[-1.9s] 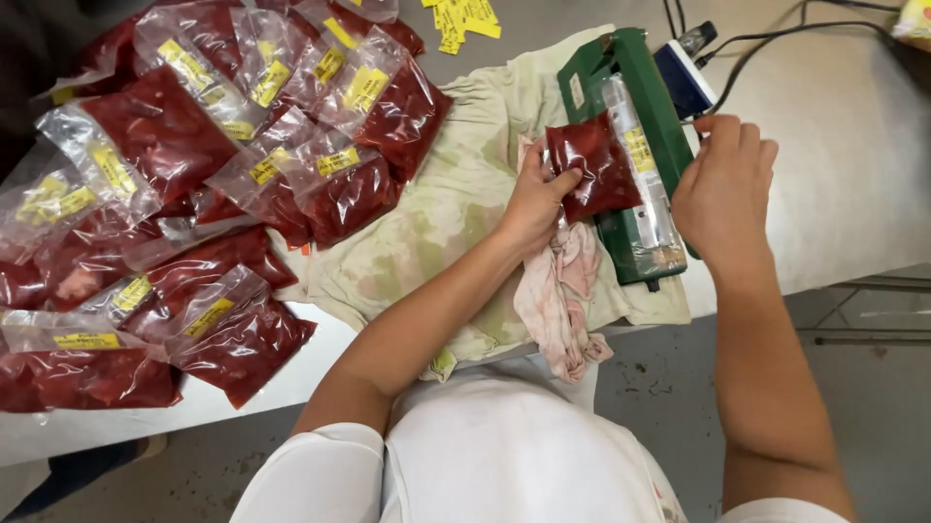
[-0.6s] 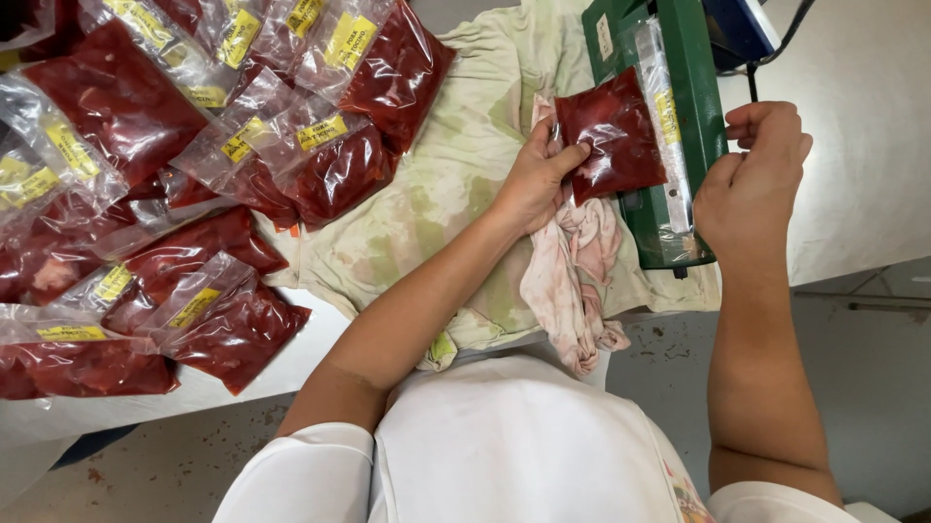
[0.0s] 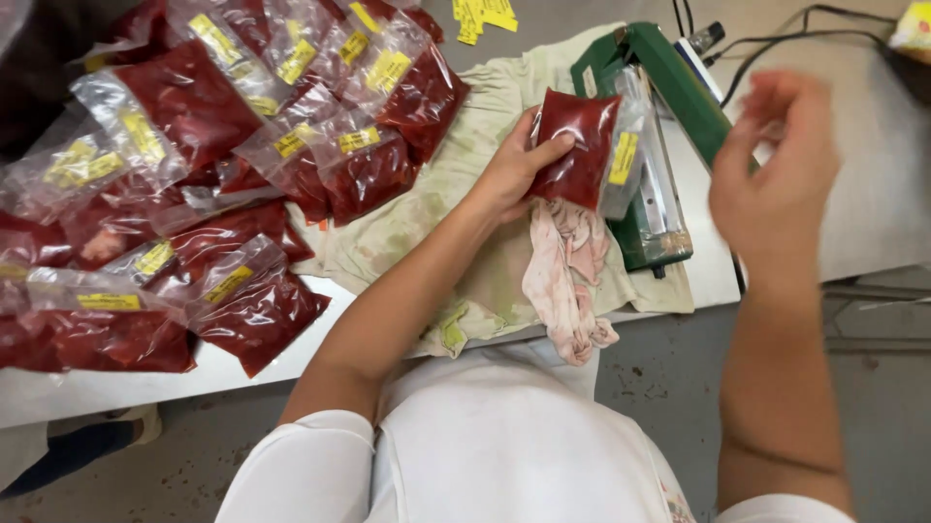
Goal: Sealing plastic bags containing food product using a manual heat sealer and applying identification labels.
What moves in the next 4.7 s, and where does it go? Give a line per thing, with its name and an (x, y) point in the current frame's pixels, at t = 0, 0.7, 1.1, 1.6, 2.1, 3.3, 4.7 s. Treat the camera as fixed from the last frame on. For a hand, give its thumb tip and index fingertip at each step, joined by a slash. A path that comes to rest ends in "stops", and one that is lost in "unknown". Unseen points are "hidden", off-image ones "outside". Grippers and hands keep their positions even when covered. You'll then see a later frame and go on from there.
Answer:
labelled plastic bag of red meat: (585, 150) (513, 238) (513, 240) (443, 255) (288, 242) (292, 230) (292, 230)
clear plastic bag of red meat: hidden hidden hidden hidden hidden outside (493, 249)
labelled plastic bag of red meat: (253, 308) (253, 308) (253, 308) (253, 308) (254, 303) (218, 299) (218, 299)
left hand: (571, 137)/(562, 108) (500, 210)/(514, 177) (501, 210)/(515, 177) (327, 291)/(327, 257) (213, 308)/(190, 278) outside (456, 241)/(458, 238)
right hand: (750, 126)/(749, 86) (567, 268)/(562, 269) (553, 272)/(543, 246) (459, 222)/(463, 219) (284, 200)/(293, 195) (342, 252)/(317, 228) (539, 233)/(537, 227)

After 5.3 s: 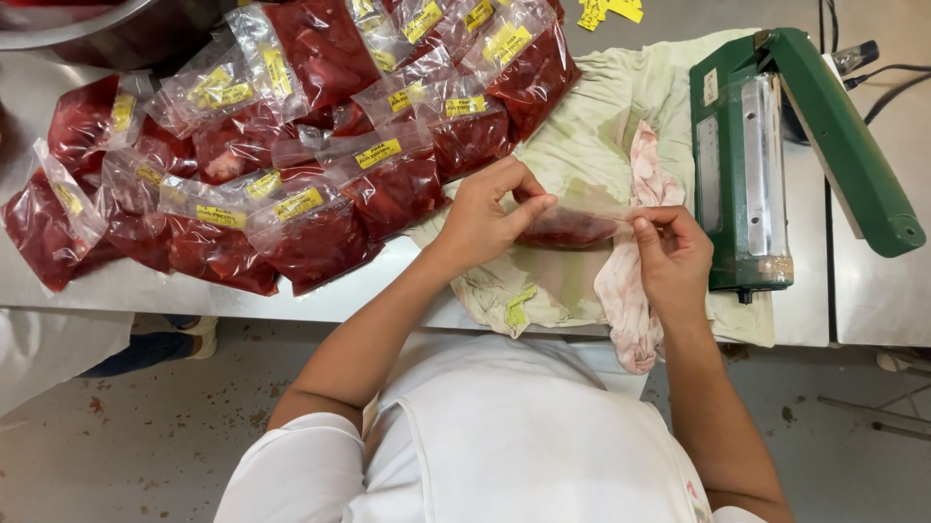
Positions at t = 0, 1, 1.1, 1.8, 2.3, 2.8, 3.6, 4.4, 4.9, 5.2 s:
clear plastic bag of red meat: (572, 224) (569, 217) (569, 215) (569, 222) (567, 224) (564, 215) (733, 224) (742, 159) stops
left hand: (551, 200)/(542, 199) (540, 196)/(539, 195) (540, 191)/(540, 195) (538, 202)/(533, 203) (532, 204)/(533, 207) (540, 203)/(523, 151) (713, 207)/(697, 193) (753, 146)/(690, 137) stops
right hand: (638, 215)/(638, 212) (621, 211)/(622, 209) (623, 208)/(623, 209) (622, 209)/(618, 213) (627, 231)/(633, 198) (590, 206)/(594, 207) (805, 217)/(813, 218) (819, 137)/(796, 135) (803, 148)/(798, 131) (811, 130)/(796, 122)

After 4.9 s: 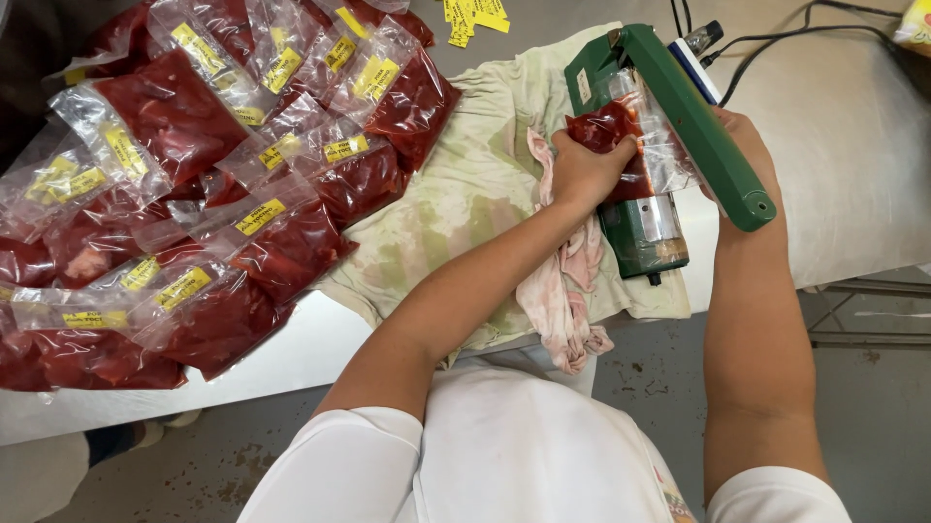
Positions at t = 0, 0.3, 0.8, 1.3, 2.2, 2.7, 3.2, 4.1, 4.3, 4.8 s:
clear plastic bag of red meat: (627, 150) (625, 151) (621, 148) (629, 156) (624, 157) (624, 159) (621, 159) (617, 159) (618, 159) (608, 151)
left hand: (633, 142)/(579, 136) (634, 142)/(580, 137) (634, 141)/(582, 136) (646, 161)/(587, 142) (624, 156)/(592, 146) (635, 160)/(589, 140) (622, 147)/(590, 143) (624, 152)/(606, 147) (626, 152)/(607, 144) (601, 143)/(602, 139)
right hand: (678, 129)/(671, 113) (678, 114)/(663, 109) (689, 165)/(684, 172) (704, 197)/(703, 198) (728, 192)/(707, 194) (722, 170)/(717, 139) (710, 193)/(705, 161) (710, 189)/(701, 158) (710, 187)/(703, 156) (653, 220)/(695, 151)

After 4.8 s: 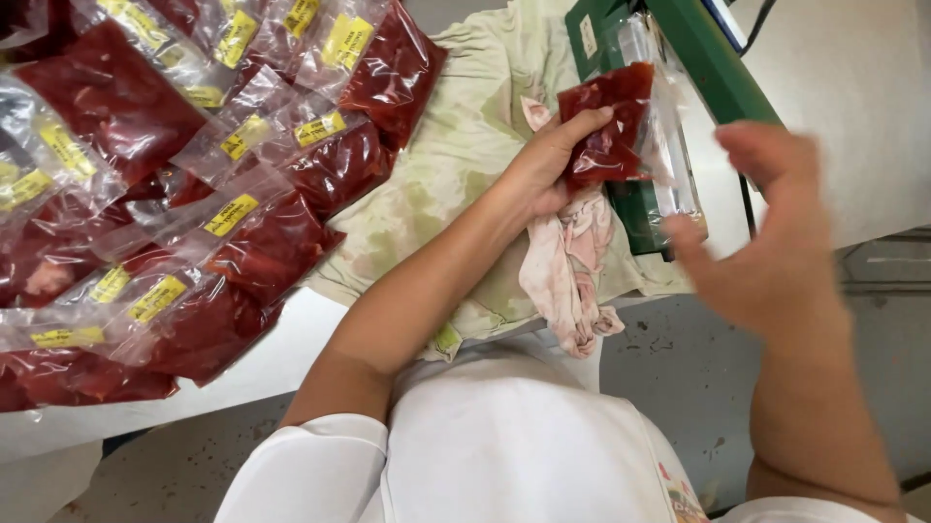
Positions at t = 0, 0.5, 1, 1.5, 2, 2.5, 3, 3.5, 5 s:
clear plastic bag of red meat: (618, 125) (584, 259) (639, 267) (640, 139) (631, 130) (634, 135) (625, 138) (626, 136) (450, 244)
green heat sealer with hinged lever: (672, 90) (672, 90) (672, 90) (672, 90) (674, 96) (664, 104) (660, 106) (664, 105) (647, 156)
left hand: (611, 117)/(611, 110) (561, 229)/(587, 237) (612, 255)/(618, 246) (629, 123)/(622, 120) (629, 115)/(617, 111) (635, 121)/(622, 116) (629, 126)/(614, 116) (616, 124)/(606, 121) (428, 227)/(400, 191)
right hand: (674, 215)/(726, 134) (622, 261)/(613, 257) (703, 218)/(704, 240) (721, 91)/(691, 93) (759, 75)/(755, 58) (750, 128)/(739, 97) (733, 153)/(722, 118) (732, 158)/(723, 122) (491, 239)/(492, 255)

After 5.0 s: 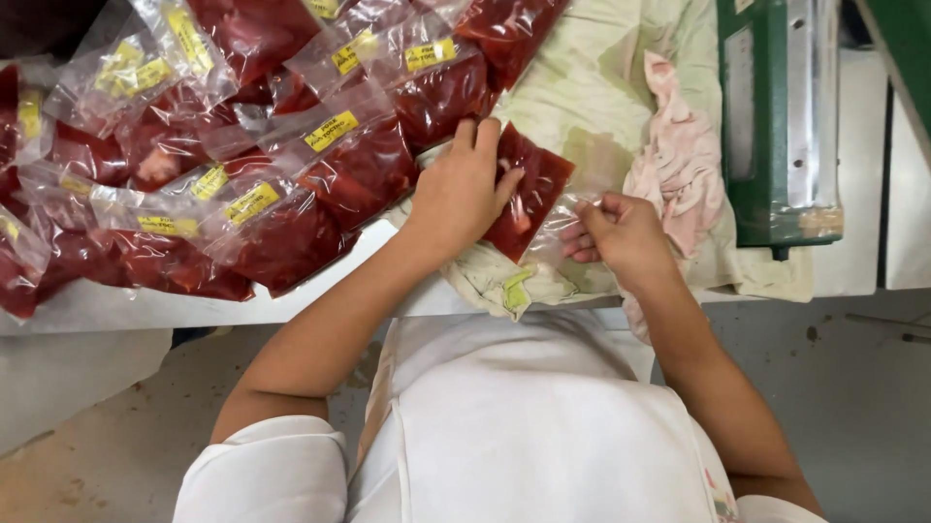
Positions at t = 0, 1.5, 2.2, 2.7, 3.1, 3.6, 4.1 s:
clear plastic bag of red meat: (535, 199) (526, 185) (515, 192) (518, 193) (517, 199) (526, 191) (526, 187)
stained pink rag: (678, 182) (646, 223) (619, 205) (600, 202) (563, 244) (608, 220) (627, 233)
left hand: (518, 176)/(495, 134) (541, 238)/(549, 222) (528, 288)/(536, 262) (528, 289)/(536, 264) (522, 293)/(526, 277) (568, 262)/(548, 251) (547, 247)/(531, 249)
right hand: (579, 201)/(576, 218) (641, 162)/(660, 116) (570, 214)/(567, 195) (577, 209)/(575, 174) (547, 278)/(540, 246) (582, 246)/(603, 226) (608, 245)/(611, 211)

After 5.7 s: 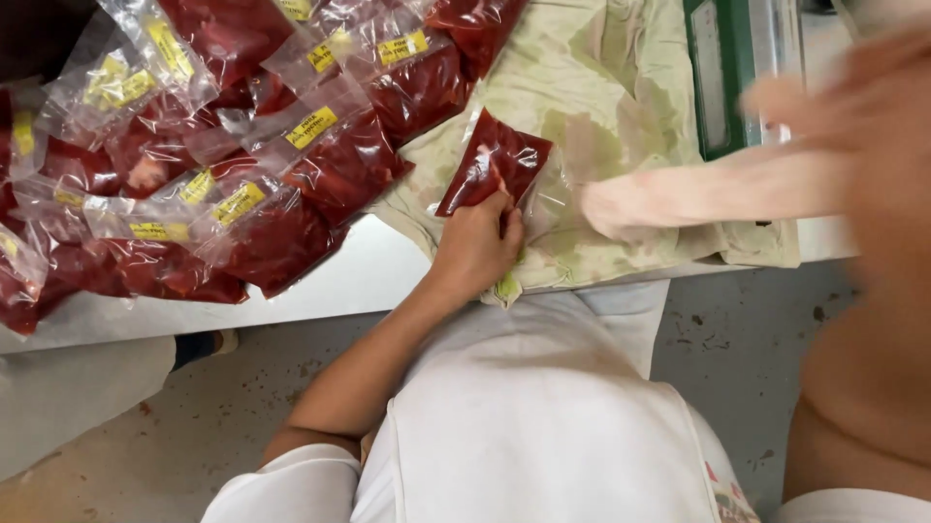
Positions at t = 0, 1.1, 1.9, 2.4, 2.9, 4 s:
stained pink rag: hidden (681, 85) (595, 125) stops
small yellow label: hidden hidden outside outside (594, 164) (556, 193)

